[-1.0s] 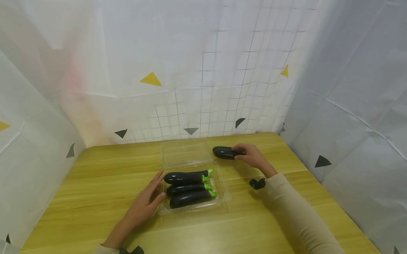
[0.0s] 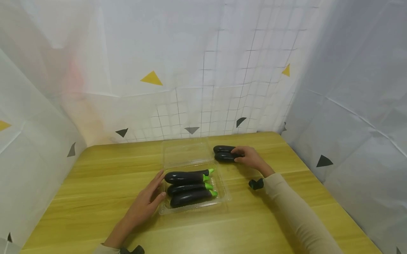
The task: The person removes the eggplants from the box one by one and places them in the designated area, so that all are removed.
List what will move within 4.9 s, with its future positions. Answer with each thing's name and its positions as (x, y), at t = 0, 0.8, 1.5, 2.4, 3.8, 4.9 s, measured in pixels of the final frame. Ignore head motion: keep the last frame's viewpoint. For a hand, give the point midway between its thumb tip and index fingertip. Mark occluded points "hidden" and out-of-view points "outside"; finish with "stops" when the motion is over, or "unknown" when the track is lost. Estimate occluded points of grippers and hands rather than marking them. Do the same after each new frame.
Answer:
right hand: (237, 156) (238, 156) (229, 154) (210, 162) (198, 176) (200, 176)

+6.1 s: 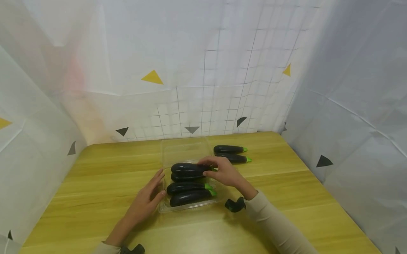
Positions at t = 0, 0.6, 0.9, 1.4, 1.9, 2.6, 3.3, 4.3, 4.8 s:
dark purple eggplant: (192, 169) (194, 167) (195, 166) (196, 165) (200, 163) (213, 158) (223, 156) (233, 158) (233, 160)
right hand: (205, 169) (207, 168) (208, 167) (210, 165) (213, 164) (226, 160) (235, 158) (245, 158) (245, 161)

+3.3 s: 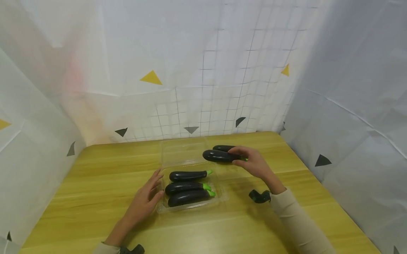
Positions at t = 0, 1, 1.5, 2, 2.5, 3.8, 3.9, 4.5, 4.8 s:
dark purple eggplant: (222, 156) (232, 157) (232, 159) (233, 162) (233, 164) stops
right hand: (234, 158) (244, 158) (244, 160) stops

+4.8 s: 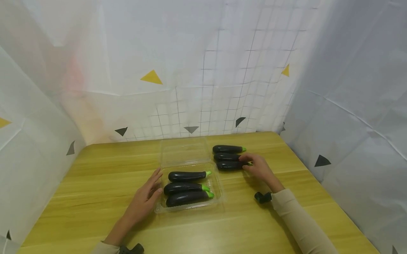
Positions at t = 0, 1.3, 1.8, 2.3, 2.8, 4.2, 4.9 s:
right hand: (246, 163) (213, 162) (202, 164) (197, 167) (193, 171) (192, 176) (193, 172)

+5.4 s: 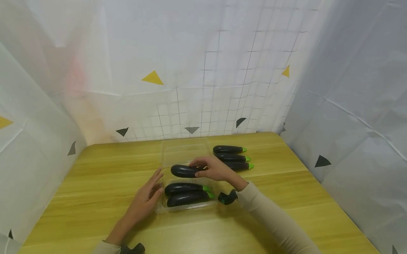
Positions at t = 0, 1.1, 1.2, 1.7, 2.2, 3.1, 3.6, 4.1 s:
dark purple eggplant: (189, 171) (195, 169) (195, 169) (198, 168) (202, 165) (213, 164) (219, 163) (223, 163)
right hand: (196, 171) (203, 168) (203, 168) (206, 167) (211, 165) (221, 165) (227, 164) (232, 163)

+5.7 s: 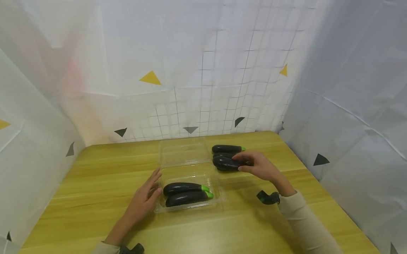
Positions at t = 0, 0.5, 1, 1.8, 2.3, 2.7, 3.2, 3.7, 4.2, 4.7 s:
dark purple eggplant: (230, 164) (232, 166) (233, 166) (233, 168) (234, 173) stops
right hand: (240, 164) (241, 165) (242, 166) (243, 169) (242, 171) (241, 173) (240, 173) (241, 173) (242, 169) (233, 167)

